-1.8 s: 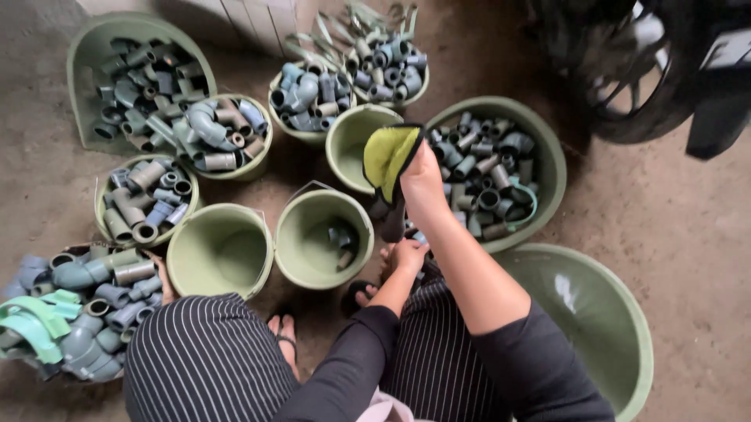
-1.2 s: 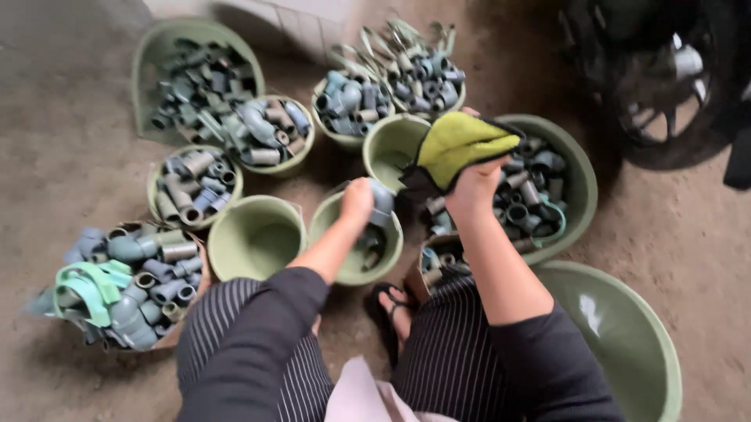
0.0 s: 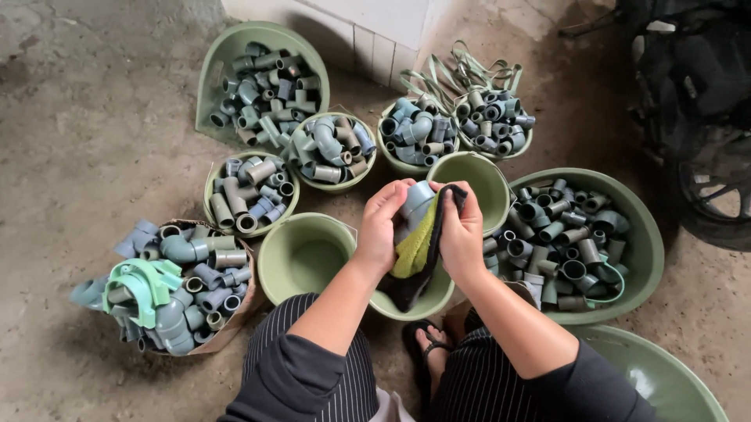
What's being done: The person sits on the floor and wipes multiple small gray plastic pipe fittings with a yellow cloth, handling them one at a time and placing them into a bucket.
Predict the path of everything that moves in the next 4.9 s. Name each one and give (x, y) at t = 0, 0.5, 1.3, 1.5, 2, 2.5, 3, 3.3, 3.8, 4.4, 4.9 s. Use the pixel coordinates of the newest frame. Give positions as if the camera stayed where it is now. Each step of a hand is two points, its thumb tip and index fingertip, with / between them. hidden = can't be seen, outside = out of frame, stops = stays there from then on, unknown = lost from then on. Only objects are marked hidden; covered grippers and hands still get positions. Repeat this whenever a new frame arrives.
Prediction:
yellow and dark gray cloth: (419, 246) (424, 249) (461, 222) (449, 242) (462, 255) (442, 246) (455, 255) (439, 243) (454, 264) (459, 263) (466, 272)
gray plastic elbow fitting: (417, 204) (424, 202) (449, 201) (447, 208) (459, 218) (436, 214) (439, 219) (435, 203) (438, 211) (458, 237) (459, 225)
left hand: (406, 183)/(415, 197) (399, 186)/(416, 190) (457, 236)/(439, 191) (455, 249)/(440, 198) (457, 244)/(447, 201) (439, 224)/(440, 202) (447, 247)/(442, 194) (440, 214)/(425, 196) (452, 242)/(428, 188) (455, 261)/(459, 209) (445, 244)/(447, 190)
right hand: (447, 191)/(434, 192) (418, 223)/(438, 168) (449, 202)/(475, 160) (445, 205)/(450, 179) (518, 194)/(462, 191) (454, 195)/(446, 190) (463, 187)/(448, 194) (458, 202)/(453, 187) (467, 189)/(449, 197) (464, 196)/(457, 213) (502, 180)/(479, 213)

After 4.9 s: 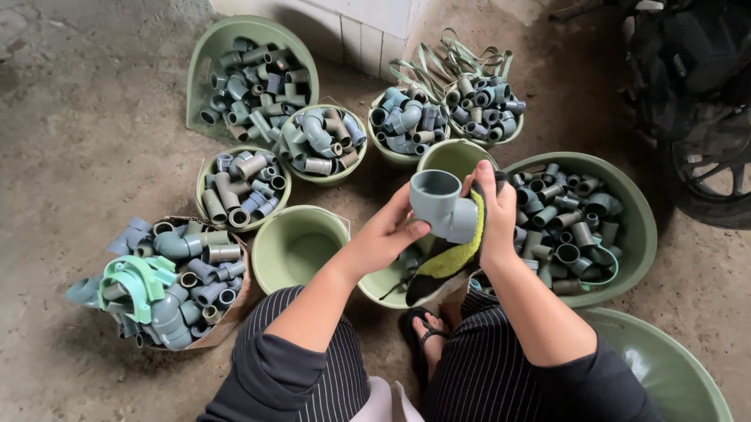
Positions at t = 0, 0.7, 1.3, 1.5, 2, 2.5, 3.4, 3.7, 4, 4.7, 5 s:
yellow and dark gray cloth: (452, 254) (443, 241) (434, 223) (466, 197) (422, 221) (446, 244) (410, 261) (426, 257) (438, 258) (416, 240) (413, 221)
gray plastic elbow fitting: (442, 207) (420, 230) (408, 196) (414, 199) (414, 220) (426, 221) (402, 209) (413, 221) (419, 203) (411, 180) (414, 188)
left hand: (429, 227)/(429, 174) (421, 195)/(439, 207) (388, 165)/(406, 188) (393, 169)/(406, 194) (405, 188)/(412, 203) (430, 220)/(420, 199) (385, 172)/(391, 199) (401, 204)/(403, 215) (403, 189)/(411, 187) (413, 177)/(415, 177) (405, 169)/(430, 187)
right hand: (483, 161)/(462, 195) (424, 196)/(431, 168) (433, 197)/(442, 157) (486, 182)/(492, 144) (426, 198)/(426, 185) (454, 177)/(438, 198) (418, 223)/(421, 198) (429, 206)/(422, 219) (438, 200)/(436, 210) (440, 190)/(436, 177) (437, 221)/(427, 166)

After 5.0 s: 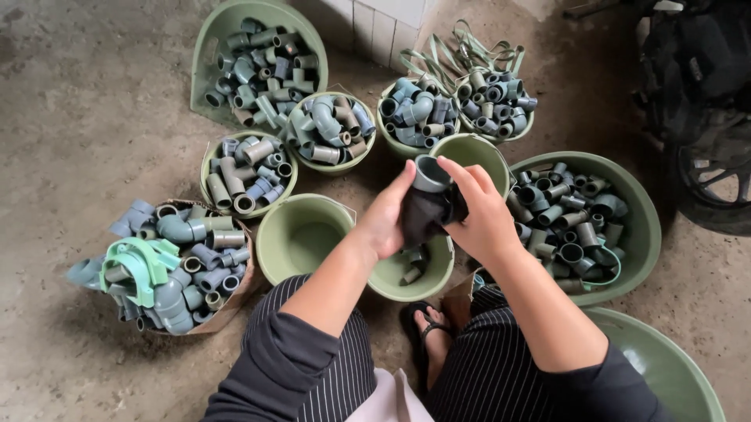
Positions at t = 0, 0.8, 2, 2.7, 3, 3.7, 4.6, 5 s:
yellow and dark gray cloth: (427, 213) (446, 244) (431, 275) (428, 274) (451, 227) (454, 258) (447, 243) (475, 220)
gray plastic elbow fitting: (429, 179) (451, 204) (437, 206) (411, 187) (407, 175) (439, 212) (459, 186) (457, 202)
left hand: (423, 160)/(446, 179) (438, 212)/(451, 170) (463, 254)/(438, 144) (405, 163)/(398, 128) (366, 152)/(446, 164) (426, 202)/(423, 184) (434, 183)/(426, 168) (421, 173)/(438, 186)
right hand: (450, 214)/(445, 158) (468, 204)/(498, 124) (458, 213)/(473, 159) (439, 255)/(416, 203) (446, 211)/(454, 184) (467, 219)/(451, 190) (494, 196)/(487, 140) (485, 194)/(480, 168)

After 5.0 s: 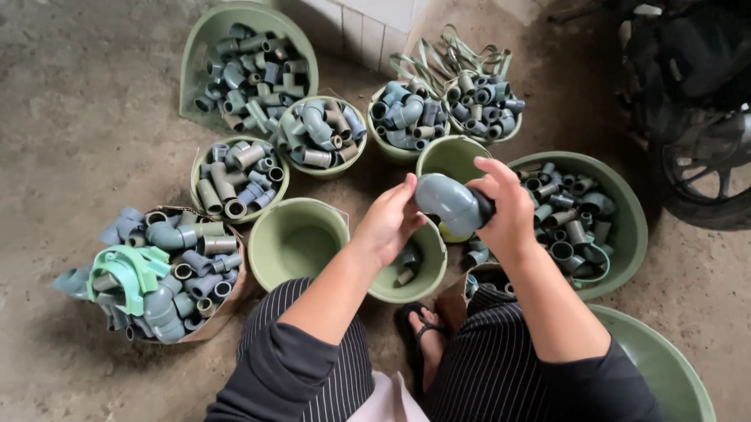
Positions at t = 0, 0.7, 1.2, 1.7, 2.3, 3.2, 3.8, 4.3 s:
yellow and dark gray cloth: (467, 220) (469, 226) (426, 230) (495, 207) (585, 215) (543, 207) (552, 221) (495, 240)
gray plastic elbow fitting: (449, 203) (391, 183) (421, 207) (441, 235) (385, 255) (391, 265) stops
left hand: (413, 175)/(430, 187) (360, 143)/(381, 150) (420, 181)/(422, 203) (441, 192)/(447, 216) (427, 267)/(422, 248) (466, 294)/(464, 295) (484, 210)/(476, 197) (501, 216)/(497, 205)
right hand: (477, 194)/(471, 169) (473, 212)/(463, 170) (440, 203)/(426, 174) (483, 182)/(478, 183) (565, 222)/(560, 213) (525, 210)/(527, 186) (525, 214)/(528, 174) (520, 214)/(512, 197)

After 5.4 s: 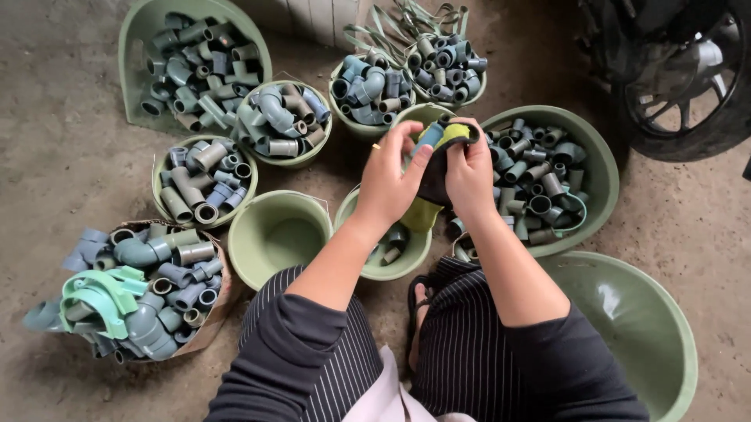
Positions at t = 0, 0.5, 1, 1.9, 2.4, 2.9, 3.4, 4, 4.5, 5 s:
yellow and dark gray cloth: (437, 176) (451, 202) (472, 187) (441, 186) (435, 189) (433, 193) (444, 187) (423, 206) (432, 209) (418, 181)
small blue straight pipe fitting: (428, 141) (445, 162) (461, 172) (442, 156) (433, 162) (433, 165) (428, 171) (421, 178) (424, 168) (427, 157)
left hand: (427, 148)/(419, 127) (451, 171)/(450, 152) (460, 173)/(467, 159) (431, 144)/(439, 144) (424, 147)/(435, 155) (422, 145)/(431, 157) (432, 156)/(429, 172) (420, 147)/(436, 161) (426, 173)/(413, 161) (410, 158)/(415, 166)
right hand: (460, 136)/(450, 125) (468, 154)/(457, 161) (488, 148)/(479, 148) (435, 175)/(459, 127) (433, 170)/(433, 147) (460, 173)/(439, 142) (467, 157)/(442, 155) (445, 188)/(426, 163) (451, 171)/(442, 161) (437, 180)/(421, 132)

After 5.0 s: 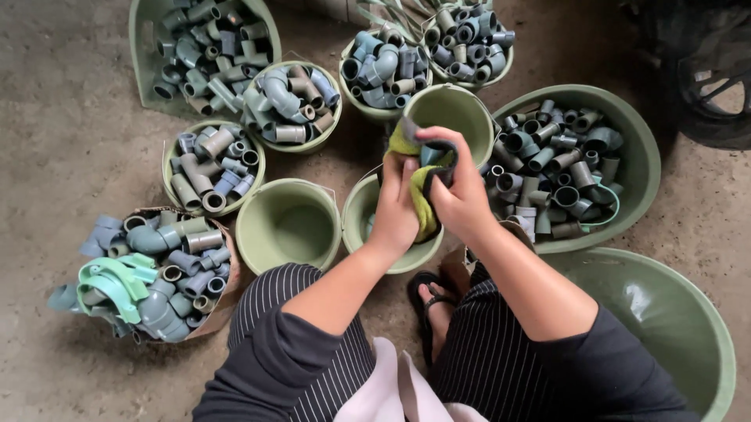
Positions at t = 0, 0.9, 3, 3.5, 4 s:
yellow and dark gray cloth: (420, 182) (417, 194) (425, 172) (444, 171) (442, 199)
small blue straight pipe fitting: (431, 155) hidden (420, 153) (437, 147) (446, 160)
left hand: (411, 157)/(417, 165) (415, 162)/(432, 181) unknown
right hand: (442, 180)/(424, 127) (431, 181)/(431, 159) (455, 138)/(445, 135) (479, 139)/(460, 130) (488, 146)/(471, 146)

